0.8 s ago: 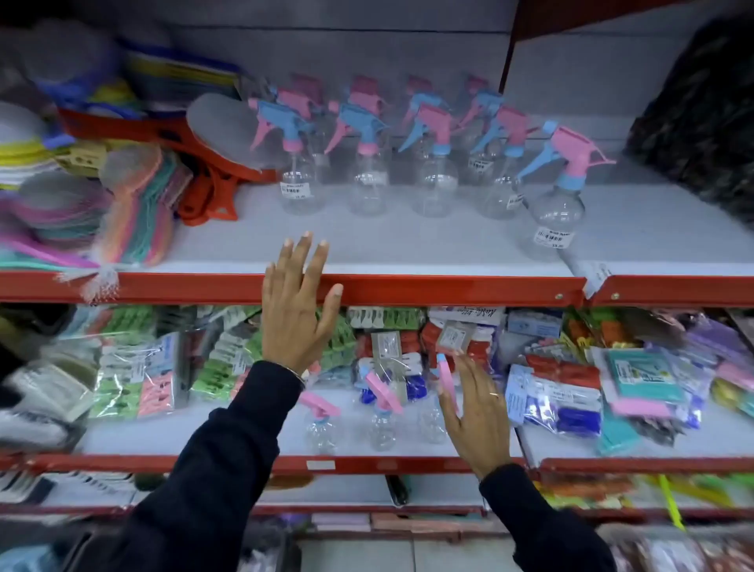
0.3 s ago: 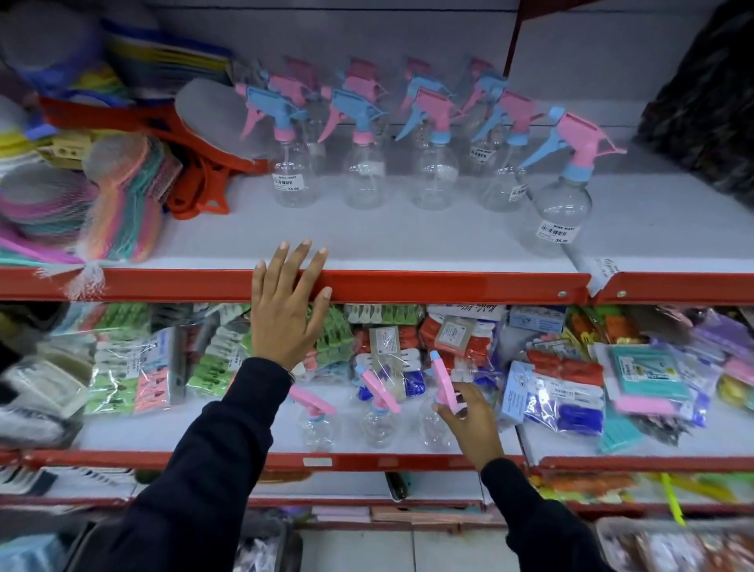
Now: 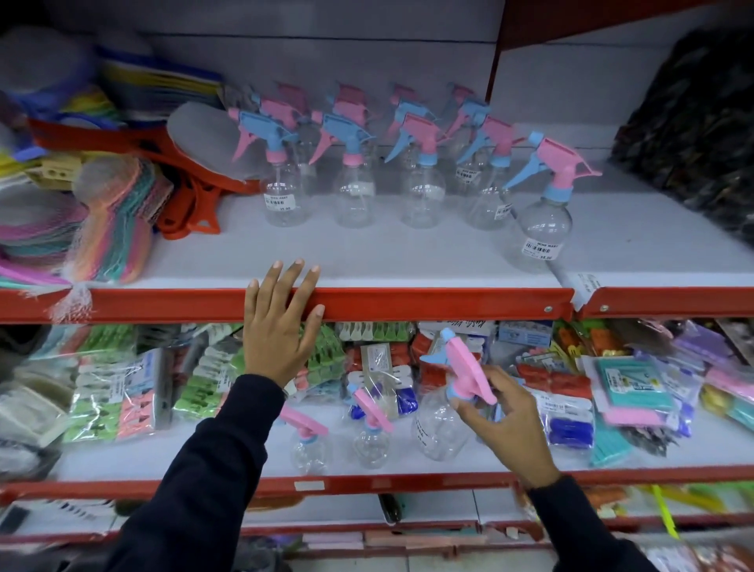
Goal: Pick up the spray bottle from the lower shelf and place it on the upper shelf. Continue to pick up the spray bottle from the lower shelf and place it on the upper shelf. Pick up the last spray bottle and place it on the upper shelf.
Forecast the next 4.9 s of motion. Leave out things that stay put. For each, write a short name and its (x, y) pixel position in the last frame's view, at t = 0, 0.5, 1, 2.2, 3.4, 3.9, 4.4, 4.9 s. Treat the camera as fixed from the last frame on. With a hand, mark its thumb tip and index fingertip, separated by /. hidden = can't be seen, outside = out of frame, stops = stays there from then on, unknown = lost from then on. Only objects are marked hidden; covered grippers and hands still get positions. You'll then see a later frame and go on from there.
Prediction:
clear spray bottle with pink head: (449, 399) (464, 200) (433, 207) stops
clear spray bottle with pink head: (371, 430) (371, 430) (371, 430) (365, 429) (333, 199) (338, 206) (324, 203) (324, 203)
left hand: (317, 301)/(311, 266) (318, 298)/(311, 267) (318, 298)/(311, 267) (260, 301)/(256, 267) (260, 298)/(258, 266) (262, 298)/(258, 265) (231, 299)/(228, 267) (190, 296)/(187, 265)
right hand: (452, 402)/(458, 385) (465, 188)/(482, 171) (430, 195)/(444, 182) (361, 426)/(373, 392) (331, 183)/(351, 185) (340, 192)/(355, 188) (328, 280)/(329, 265) (297, 452)/(307, 419)

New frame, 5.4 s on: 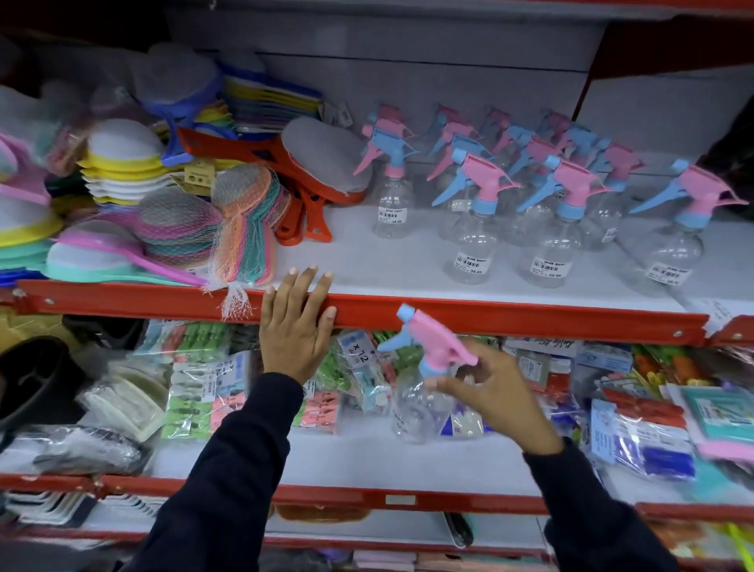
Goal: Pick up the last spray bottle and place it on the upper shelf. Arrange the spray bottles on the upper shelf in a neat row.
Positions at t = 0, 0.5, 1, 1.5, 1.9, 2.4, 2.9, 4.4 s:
clear spray bottle with pink head: (425, 377) (405, 207) (389, 216) stops
clear spray bottle with pink head: (682, 230) (682, 230) (682, 230) (682, 230) (682, 230) (682, 230) (682, 230) (665, 234)
left hand: (328, 300)/(322, 271) (328, 301)/(324, 272) (329, 305)/(327, 274) (357, 277)/(344, 243) (390, 262)/(361, 220) (464, 256)/(443, 212) (487, 264)/(447, 224) (668, 288)/(625, 237)
right hand: (425, 385)/(429, 354) (398, 195)/(416, 194) (390, 206)/(406, 200) (414, 229)/(416, 223) (419, 227)/(408, 254) (519, 229)/(513, 218) (544, 226)/(514, 226) (742, 229)/(674, 241)

